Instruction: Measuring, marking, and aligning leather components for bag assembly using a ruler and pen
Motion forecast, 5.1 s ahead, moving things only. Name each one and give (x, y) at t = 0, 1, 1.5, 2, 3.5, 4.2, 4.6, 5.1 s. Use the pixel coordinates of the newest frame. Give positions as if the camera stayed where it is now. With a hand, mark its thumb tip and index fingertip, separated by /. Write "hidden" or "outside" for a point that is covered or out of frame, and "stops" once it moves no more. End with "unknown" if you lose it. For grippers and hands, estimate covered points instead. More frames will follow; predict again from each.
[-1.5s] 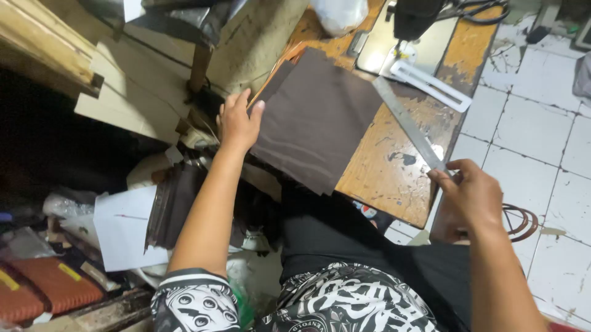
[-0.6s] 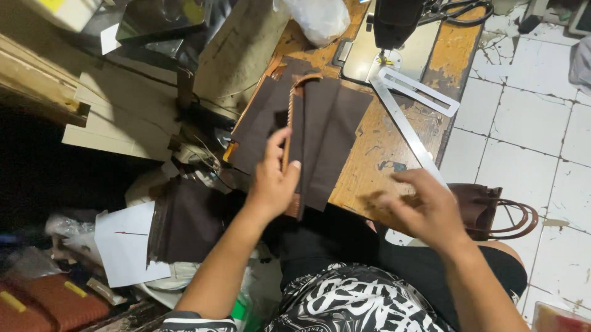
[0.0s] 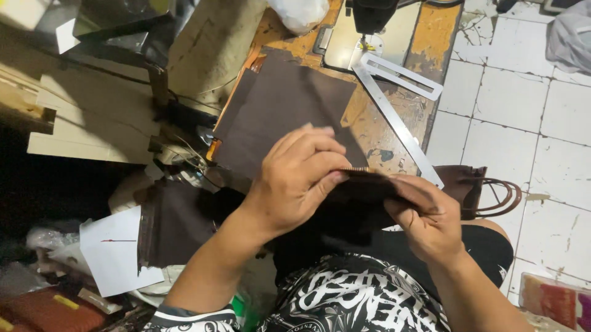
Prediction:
steel ruler: (399, 125) (399, 125) (399, 125) (399, 125) (508, 114) (525, 118) (504, 109) (495, 103)
brown lining panel with leather zipper trim: (369, 198) (356, 183) (358, 184) (364, 163) (372, 161) (379, 164) stops
left hand: (344, 172)/(349, 167) (335, 125)/(341, 124) (345, 133)/(346, 131) (315, 127)/(315, 127) (333, 141)/(325, 125) (331, 148)/(331, 116) (326, 171)/(334, 128) (325, 174)/(333, 128)
right hand: (392, 204)/(395, 177) (419, 244)/(414, 239) (426, 226)/(435, 241) (455, 169)/(453, 162) (448, 174)/(458, 175) (440, 170)/(444, 180) (441, 170)/(449, 181) (440, 171)/(449, 181)

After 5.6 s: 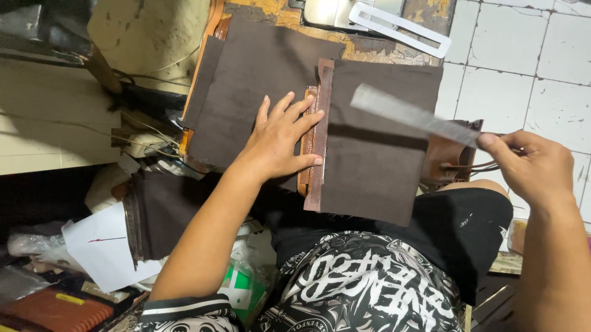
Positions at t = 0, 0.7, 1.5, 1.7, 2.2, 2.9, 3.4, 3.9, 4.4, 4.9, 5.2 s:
steel ruler: (439, 127) (415, 139) (417, 138) (417, 138) (418, 138) (414, 136) (429, 136) (427, 134) (428, 134) (437, 137) (422, 139)
brown lining panel with leather zipper trim: (371, 143) (375, 148) (374, 148) (375, 148) (374, 147) (373, 147) (362, 149) (358, 146) (359, 145) (368, 145) (373, 149)
thin gold pen refill: hidden hidden (489, 143) (489, 143) (491, 139) (412, 125) (382, 125) (379, 126) (380, 126) (398, 115) (467, 130)
left hand: (318, 164)/(321, 115) (319, 162)/(319, 137) (318, 161)/(328, 140) stops
right hand: (483, 136)/(491, 146) (457, 137)/(479, 149) (450, 137)/(473, 148) (450, 137)/(474, 150) (450, 137)/(476, 146) (426, 106)/(395, 123) (363, 128)/(365, 124) (358, 130)/(363, 125) (359, 128)/(363, 125) (369, 116)/(370, 115) (445, 126)/(452, 117)

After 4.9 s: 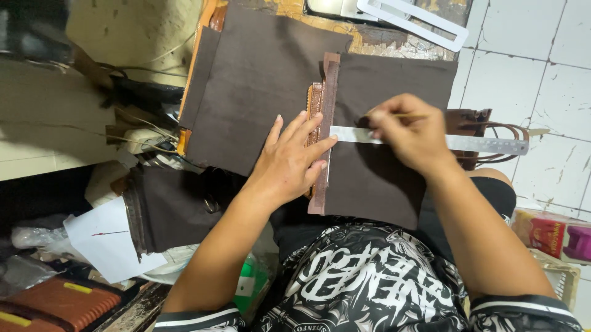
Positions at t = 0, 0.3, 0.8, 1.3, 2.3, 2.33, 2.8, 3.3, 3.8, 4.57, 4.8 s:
steel ruler: (448, 142) (432, 143) (487, 108) outside (443, 131) (436, 133) (389, 154) stops
brown lining panel with leather zipper trim: (374, 149) (380, 154) (379, 152) (487, 248) (396, 167) (396, 167) (396, 167) (387, 155) (392, 155) (383, 150) (387, 151)
thin gold pen refill: (406, 116) (480, 133) hidden hidden hidden hidden (434, 146) (451, 126) (447, 130) (389, 120) (408, 121)
left hand: (323, 165)/(332, 141) (320, 163)/(334, 141) (330, 155)/(313, 118) (390, 254)/(416, 231) (371, 194)/(361, 163) (372, 202)/(361, 168) (371, 216)/(350, 175) (373, 214)/(348, 169) (379, 213)/(350, 166) (383, 217)/(360, 162) (385, 219)/(360, 161)
right hand: (375, 116)/(377, 116) (456, 129)/(464, 119) (514, 139)/(514, 149) (586, 153)/(574, 161) (477, 143)/(490, 143) (471, 144)/(485, 144) (414, 154)/(431, 143) (427, 131)/(440, 105) (421, 124)/(439, 109) (377, 124)/(375, 106) (387, 120)/(389, 98)

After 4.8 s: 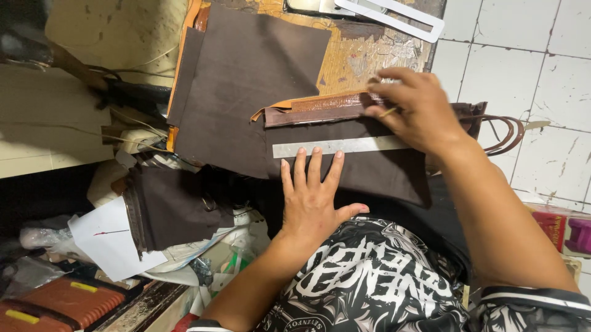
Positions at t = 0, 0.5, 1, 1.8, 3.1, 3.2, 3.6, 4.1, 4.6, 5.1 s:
steel ruler: (371, 144) (372, 145) (372, 143) (371, 143) (369, 144) (368, 145) (368, 144) (367, 144) (388, 142) (378, 144)
brown lining panel with leather zipper trim: (349, 136) (351, 135) (355, 133) (351, 133) (328, 137) (328, 136) (335, 133) (329, 136) (357, 136) (348, 136)
thin gold pen refill: (388, 113) (462, 132) (461, 130) (461, 130) (415, 134) (414, 146) (416, 149) (418, 139) (327, 136) (310, 138)
left hand: (368, 209)/(341, 152) (371, 211)/(340, 154) (371, 210)/(340, 154) (370, 209)/(340, 155) (360, 217)/(340, 152) (361, 217)/(340, 153) (363, 216)/(341, 154) (360, 216)/(340, 153) (351, 220)/(339, 157) (351, 220)/(337, 159)
right hand: (368, 112)/(369, 90) (432, 130)/(439, 128) (429, 129)/(440, 136) (428, 130)/(440, 135) (395, 139)/(397, 123) (394, 149)/(394, 132) (398, 148)/(396, 134) (396, 139)/(401, 128) (305, 142)/(303, 141) (286, 148)/(287, 145)

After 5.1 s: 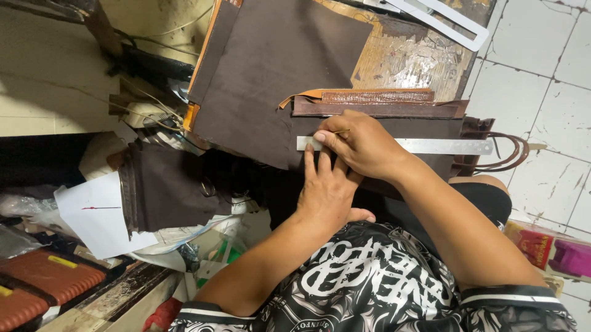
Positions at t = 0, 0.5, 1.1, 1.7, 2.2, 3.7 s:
steel ruler: (406, 146) (361, 144) (405, 149) (433, 165) (529, 151) (416, 113)
brown lining panel with leather zipper trim: (402, 132) (361, 132) (391, 159) (386, 166) (383, 162) (173, 188)
thin gold pen refill: (342, 132) (391, 136) (451, 138) (475, 155) hidden hidden
left hand: (367, 219)/(362, 156) (368, 218)/(371, 149) (375, 218)/(374, 147) (364, 115)/(362, 96) (363, 119)/(359, 103) (133, 179)/(123, 175)
right hand: (317, 139)/(316, 136) (365, 137)/(371, 140) (432, 132)/(433, 135) (448, 163)/(468, 151) (536, 168)/(548, 170) (472, 144)/(481, 142)

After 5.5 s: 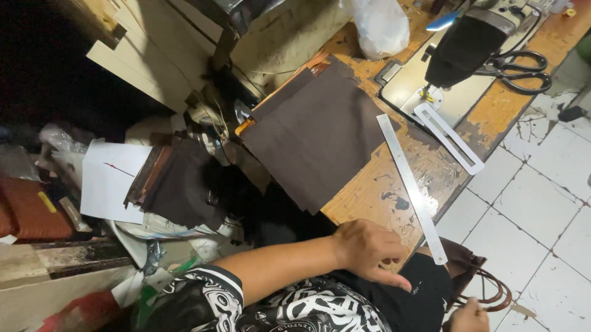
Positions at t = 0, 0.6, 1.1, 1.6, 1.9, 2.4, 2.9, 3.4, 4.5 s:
steel ruler: (412, 189) (410, 193) (445, 196) (534, 246) outside (550, 264) (517, 225) (509, 225) (441, 233)
brown lining panel with leather zipper trim: (312, 136) (321, 133) (317, 134) (362, 219) (514, 246) (384, 204) (382, 210) (389, 215) (385, 216)
left hand: (408, 288)/(386, 262) (287, 102)/(280, 88) (283, 90)/(278, 87) (333, 166)/(341, 159) (408, 246)/(412, 237) (352, 171)/(351, 170) (347, 174)/(348, 159) (342, 183)/(353, 157) (347, 200)/(361, 175)
right hand: (476, 298)/(467, 311) (427, 242)/(436, 225) (450, 255)/(453, 249) (510, 286)/(520, 286) (552, 316)/(570, 325) (479, 281)/(485, 284) (426, 246)/(429, 250) (445, 258)/(454, 266) (470, 262)/(475, 273)

